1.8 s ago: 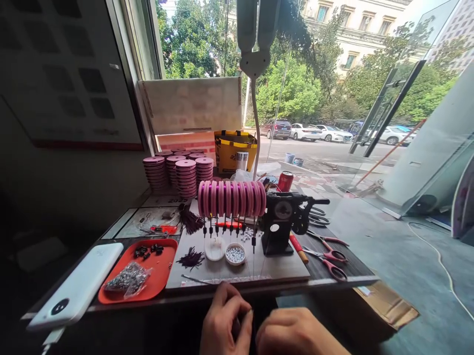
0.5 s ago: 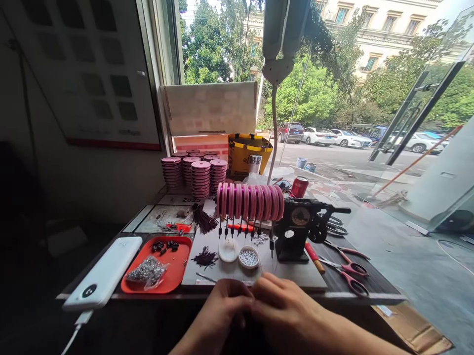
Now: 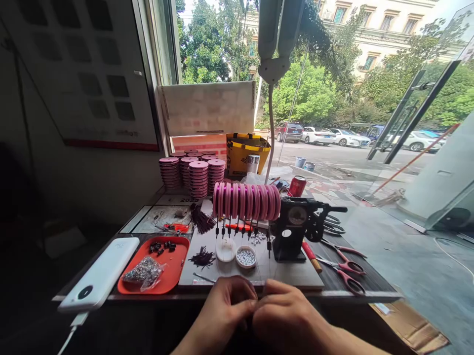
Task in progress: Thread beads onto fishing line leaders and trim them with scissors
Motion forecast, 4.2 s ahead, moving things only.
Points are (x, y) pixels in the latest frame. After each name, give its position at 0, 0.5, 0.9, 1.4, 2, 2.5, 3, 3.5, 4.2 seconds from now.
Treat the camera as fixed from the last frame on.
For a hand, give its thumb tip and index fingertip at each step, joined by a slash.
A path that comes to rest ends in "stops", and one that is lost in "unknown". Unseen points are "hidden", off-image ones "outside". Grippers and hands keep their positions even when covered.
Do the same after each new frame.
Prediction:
fishing line leader with beads: (257, 301) (244, 278) (255, 308) (249, 295) (250, 306) (257, 310) (266, 318) (274, 321) (271, 319)
left hand: (266, 310)/(256, 309) (240, 307)/(259, 289) (251, 312)/(252, 307) (256, 298)/(258, 311) (251, 310)/(249, 308) (258, 314)/(254, 307) (265, 316)/(265, 326) (269, 337)/(272, 331) (271, 319)/(267, 325)
right hand: (256, 323)/(260, 339) (236, 274)/(244, 276) (258, 326)/(255, 330) (246, 295)/(251, 305) (253, 313)/(256, 327) (266, 316)/(261, 325) (273, 350)/outside (286, 305)/(297, 325) (280, 309)/(287, 321)

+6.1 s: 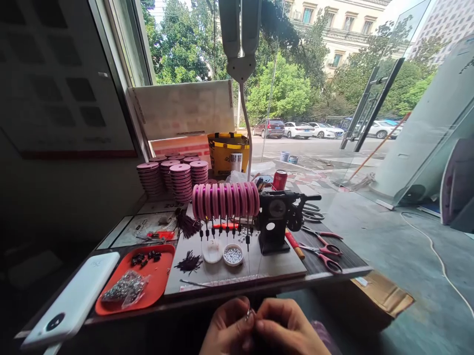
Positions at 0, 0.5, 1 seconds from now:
fishing line leader with beads: (251, 315) (253, 303) (250, 300)
left hand: (253, 314)/(248, 315) (252, 303)/(253, 307) (249, 296)/(246, 312)
right hand: (255, 323)/(258, 333) (271, 273)/(269, 290) (267, 276)/(265, 291)

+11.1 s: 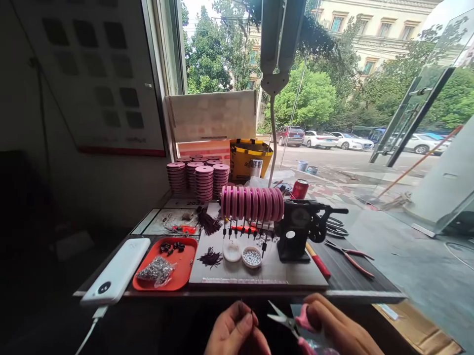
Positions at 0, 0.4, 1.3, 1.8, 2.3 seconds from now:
pink-handled scissors: hidden (281, 321) (286, 324) (347, 274) (343, 274)

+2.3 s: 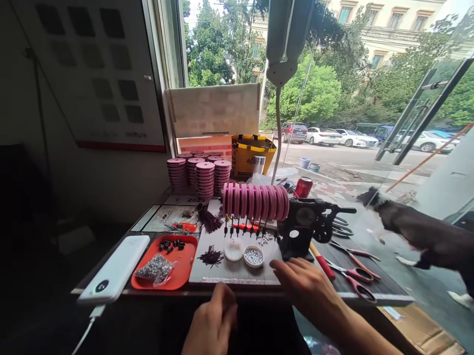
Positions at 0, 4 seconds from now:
left hand: (235, 301)/(237, 301) (238, 352)/outside
right hand: (279, 271)/(271, 276) (251, 351)/outside

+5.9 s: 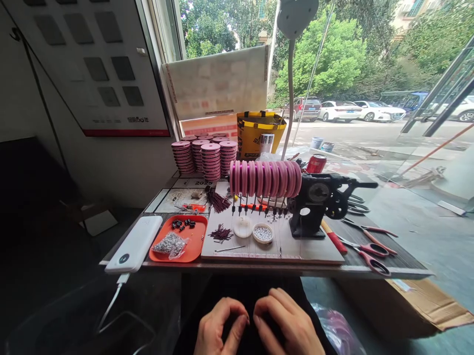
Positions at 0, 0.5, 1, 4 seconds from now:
right hand: (260, 312)/(259, 322) (259, 313)/(259, 324) (251, 312)/(250, 322) (262, 298)/(262, 316)

